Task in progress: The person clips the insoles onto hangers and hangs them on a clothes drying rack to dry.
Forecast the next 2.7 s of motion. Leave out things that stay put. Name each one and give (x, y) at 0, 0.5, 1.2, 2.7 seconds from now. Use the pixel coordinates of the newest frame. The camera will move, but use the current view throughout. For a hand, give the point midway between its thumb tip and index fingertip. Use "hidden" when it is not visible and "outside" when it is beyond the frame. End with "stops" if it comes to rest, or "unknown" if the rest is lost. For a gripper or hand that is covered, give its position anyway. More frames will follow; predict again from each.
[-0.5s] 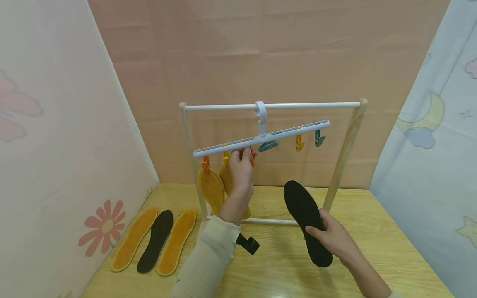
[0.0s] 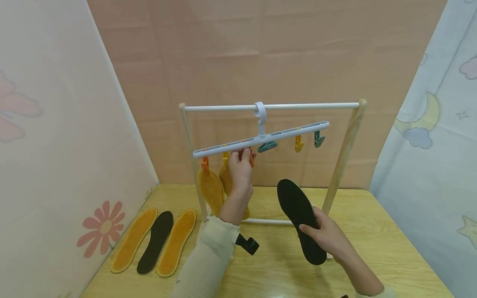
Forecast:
black insole: (302, 220) (294, 217) (287, 213) hidden
right hand: (305, 221) (297, 218) (290, 214) unknown

